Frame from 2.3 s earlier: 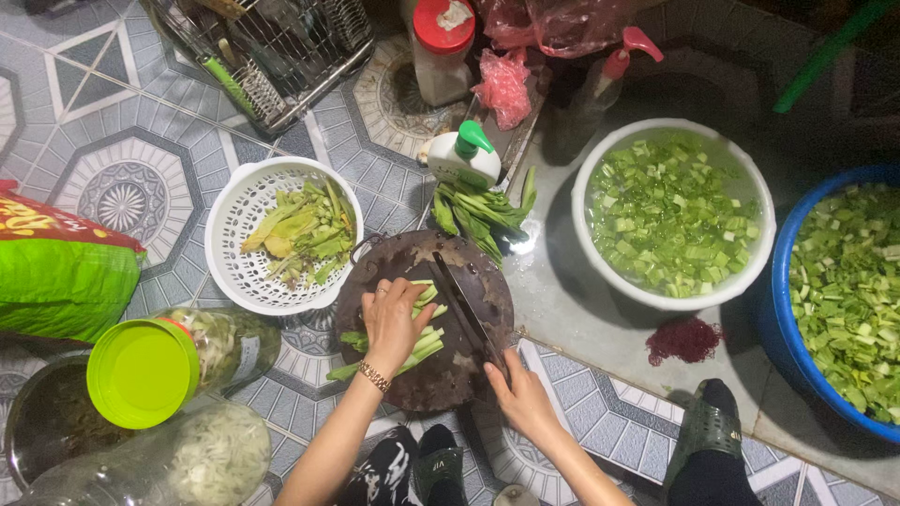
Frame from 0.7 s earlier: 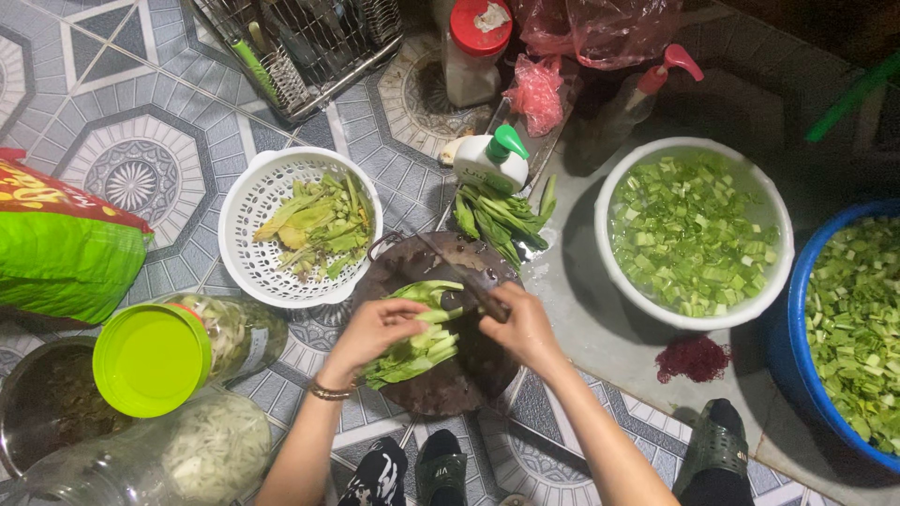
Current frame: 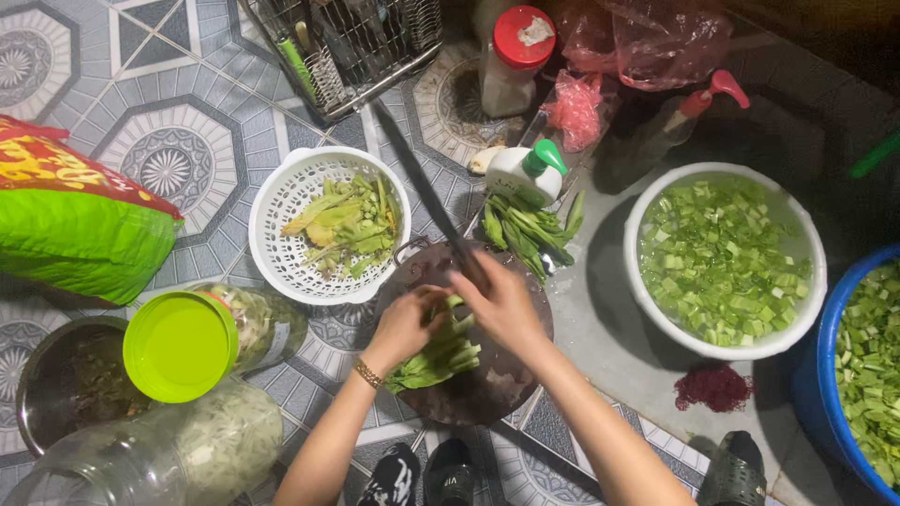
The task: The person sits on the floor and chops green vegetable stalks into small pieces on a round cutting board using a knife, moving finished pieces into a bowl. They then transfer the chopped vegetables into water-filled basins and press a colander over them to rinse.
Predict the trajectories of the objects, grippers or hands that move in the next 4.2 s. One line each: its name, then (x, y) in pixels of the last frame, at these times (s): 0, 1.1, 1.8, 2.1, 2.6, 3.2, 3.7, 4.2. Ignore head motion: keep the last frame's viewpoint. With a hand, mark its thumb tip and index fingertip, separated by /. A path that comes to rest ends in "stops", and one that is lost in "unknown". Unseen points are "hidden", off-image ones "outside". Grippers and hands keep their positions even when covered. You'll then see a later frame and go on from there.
kitchen knife with wooden handle: (426, 190) (481, 337) (484, 325) stops
bunch of green vegetable stalks: (443, 309) (429, 308) (443, 295) (444, 298) (441, 301) (441, 308) (458, 302) (447, 290)
left hand: (439, 318)/(448, 298) (430, 327)/(429, 292) (452, 313)/(440, 299) (444, 302)/(442, 283) (432, 286)/(426, 269) (447, 301)/(440, 296) (466, 310)/(453, 307) (446, 289)/(446, 285)
right hand: (454, 280)/(460, 268) (498, 389)/(506, 376) (505, 384)/(517, 376) (506, 382)/(519, 379) (506, 386)/(520, 382) stops

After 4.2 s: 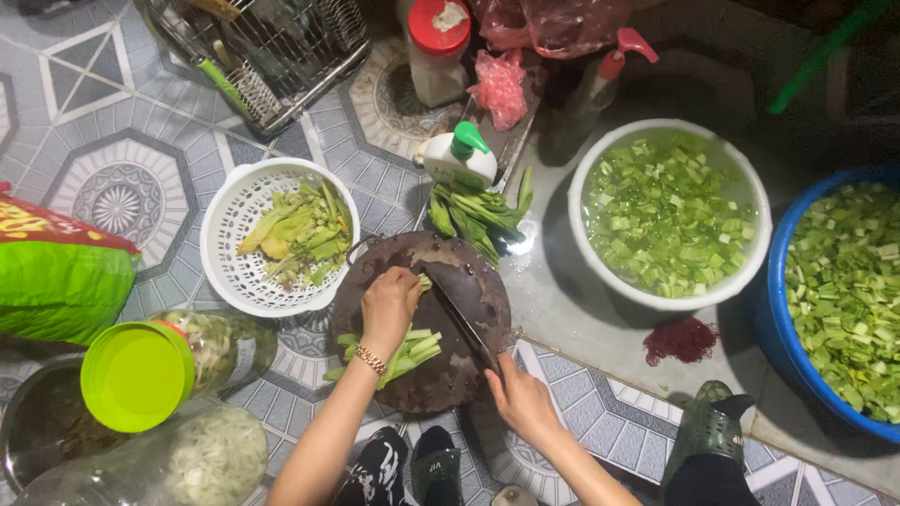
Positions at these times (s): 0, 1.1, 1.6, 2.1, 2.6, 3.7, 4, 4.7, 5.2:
kitchen knife with wooden handle: (461, 318) (451, 326) (449, 330) (461, 316) (454, 336) (440, 316) (450, 333) stops
left hand: (418, 284)/(417, 280) (402, 299)/(405, 285) (413, 299)/(406, 288) (417, 298)/(412, 286) (423, 315)/(423, 307) (414, 315)/(416, 301) (413, 309)/(411, 295) stops
right hand: (489, 373)/(501, 366) (473, 367)/(485, 359) (480, 382)/(491, 378) (482, 368)/(496, 361) (484, 387)/(497, 383) (472, 364)/(483, 357) (484, 386)/(495, 380) (484, 380)/(496, 376) (485, 375)/(495, 365)

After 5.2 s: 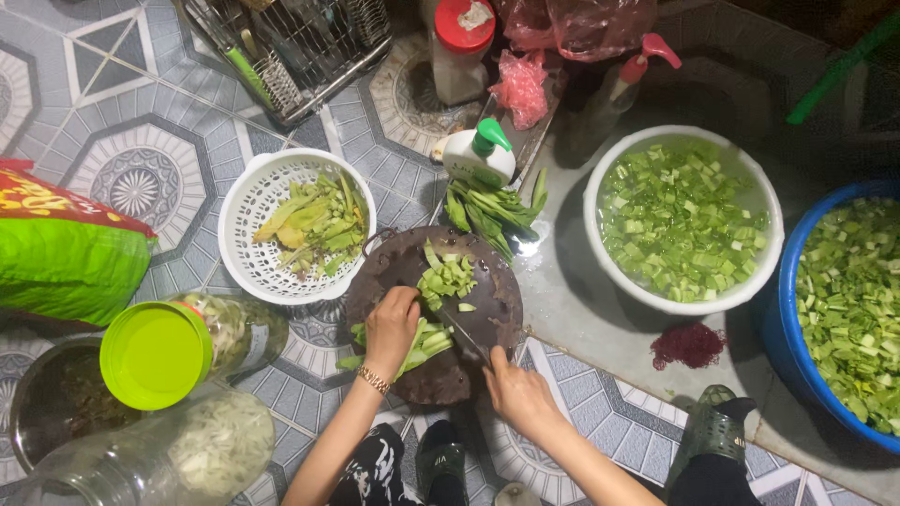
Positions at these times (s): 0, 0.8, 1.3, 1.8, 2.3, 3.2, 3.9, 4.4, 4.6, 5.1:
kitchen knife with wooden handle: (461, 335) (495, 292) (480, 314) (611, 283) (633, 264) (470, 324) (468, 335) (461, 354) (458, 352) (459, 344)
bunch of green vegetable stalks: (444, 278) (454, 275) (447, 281) (600, 228) hidden hidden hidden hidden hidden hidden
bunch of green vegetable stalks: (418, 346) (418, 346) (418, 346) (418, 346) (418, 346) (419, 318) (409, 330) (400, 326) (400, 326) (413, 329)
left hand: (415, 305)/(415, 295) (466, 316)/(432, 236) (465, 302)/(440, 255) (602, 267)/(602, 184) (500, 260)/(506, 237) (434, 324)/(413, 291) (398, 313)/(397, 297) (422, 324)/(419, 313) (421, 323)/(420, 312) (408, 328)/(404, 315)
right hand: (489, 373)/(499, 364) (515, 347)/(527, 337) (490, 357)/(490, 346) (596, 335)/(603, 328) (619, 334)/(622, 333) (494, 378)/(506, 370) (495, 384)/(508, 377) (492, 404)/(505, 396) (490, 404)/(501, 400) (485, 391)/(498, 381)

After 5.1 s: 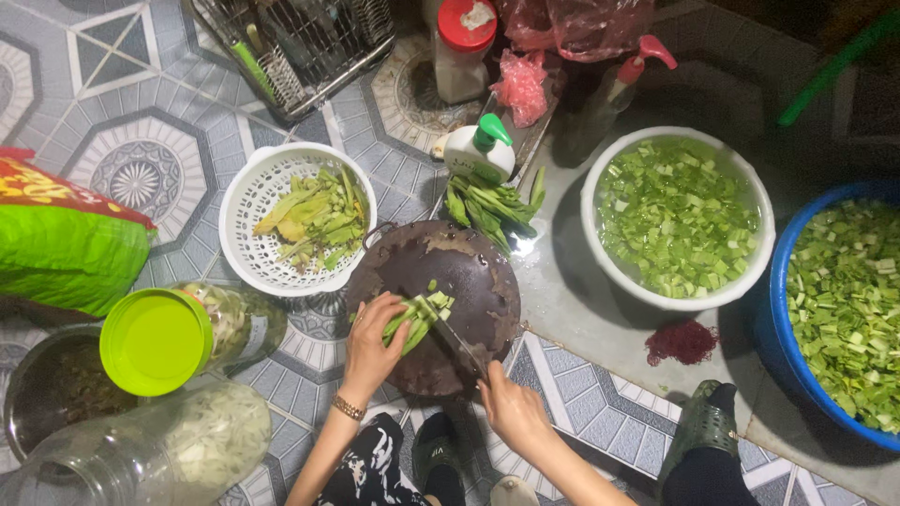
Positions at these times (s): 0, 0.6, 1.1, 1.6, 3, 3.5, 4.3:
kitchen knife with wooden handle: (456, 342) (452, 361) (456, 321) (458, 350) (437, 323) (437, 342) (426, 325)
bunch of green vegetable stalks: (413, 318) (415, 318) (425, 304) (430, 300) (432, 295) (432, 295) (426, 302)
left hand: (406, 323)/(402, 310) (414, 327)/(410, 314) (428, 328)/(419, 304) (420, 322)/(414, 307) (406, 323)/(406, 314) (409, 324)/(406, 316) (400, 336)/(400, 322)
right hand: (481, 388)/(494, 379) (483, 411)/(495, 405) (490, 372)/(503, 366) (486, 397)/(499, 389) (472, 369)/(483, 353) (470, 383)/(481, 375) (459, 373)/(473, 361)

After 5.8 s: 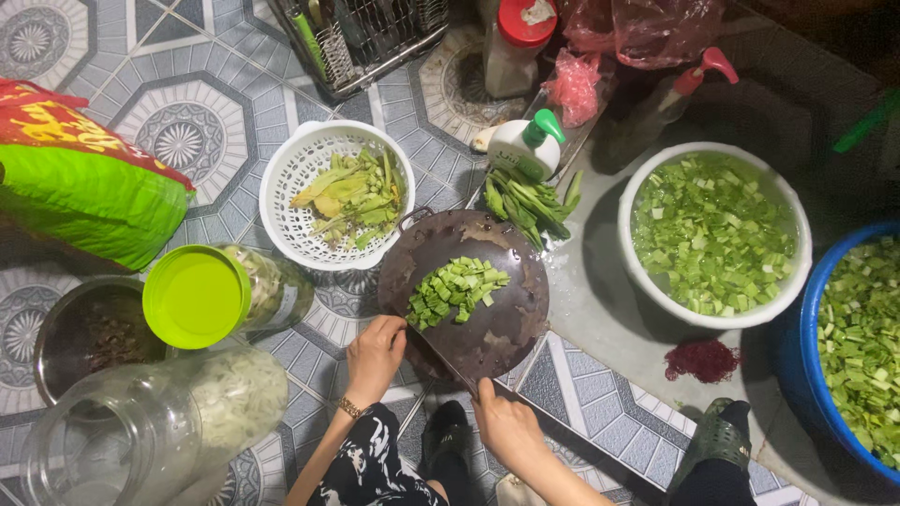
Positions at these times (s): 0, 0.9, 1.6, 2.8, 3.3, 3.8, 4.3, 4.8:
kitchen knife with wooden handle: (447, 363) (505, 306) (475, 344) (677, 283) (571, 260) (540, 274) (546, 265) (713, 246)
few small chopped vegetable bits: hidden hidden hidden hidden (454, 249) (454, 249) (447, 251) (580, 212)
left hand: (401, 333)/(401, 323) (486, 308)/(452, 247) (474, 285)/(464, 262) (494, 214)/(501, 204) (432, 218)/(436, 201) (463, 266)/(437, 233) (450, 257)/(448, 243) (582, 223)/(572, 208)
right hand: (477, 405)/(489, 393) (517, 363)/(534, 353) (469, 377)/(476, 383) (650, 336)/(652, 339) (563, 321)/(570, 315) (539, 328)/(545, 323) (544, 324)/(552, 319) (660, 304)/(667, 300)

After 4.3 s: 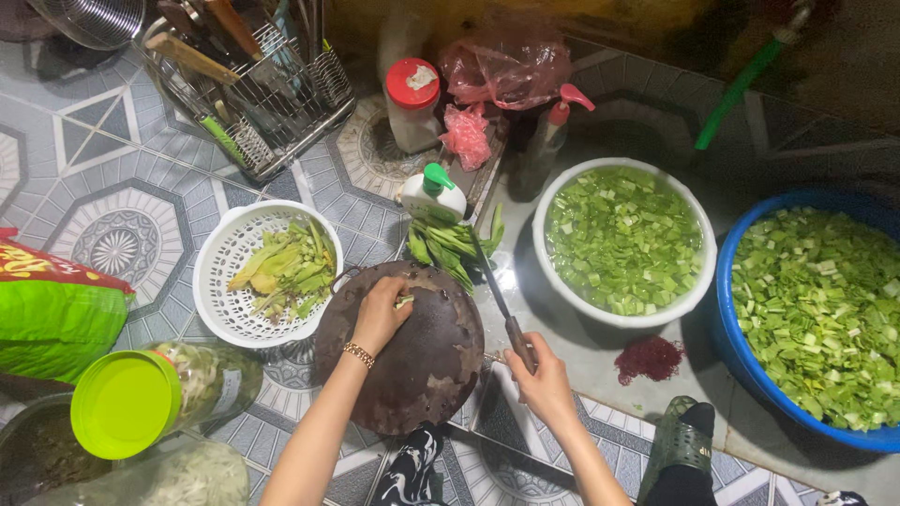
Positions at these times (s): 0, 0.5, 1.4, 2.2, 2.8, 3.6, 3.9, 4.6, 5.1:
kitchen knife with wooden handle: (496, 295) (636, 248) (647, 281) (642, 278) (569, 243) (481, 261) (455, 327) (466, 360) (439, 343)
single green vegetable stalk: (496, 228) (496, 228) (496, 228) (494, 234) (389, 249) (402, 325) (415, 339) (415, 336) (416, 353)
few small chopped vegetable bits: (404, 299) (508, 241) hidden hidden hidden hidden hidden hidden hidden
left hand: (408, 305)/(404, 291) (513, 251)/(502, 238) (566, 270)/(577, 258) (482, 258)/(477, 236) (398, 238)/(383, 231) (418, 319)/(390, 300) (423, 339)/(410, 321) (421, 348)/(414, 336) (424, 361)/(417, 349)
right hand: (506, 353)/(513, 346) (602, 312)/(609, 306) (610, 343)/(616, 340) (602, 347)/(608, 336) (549, 324)/(554, 313) (520, 299)/(517, 279) (499, 359)/(496, 339) (511, 401)/(508, 372) (487, 380)/(490, 364)

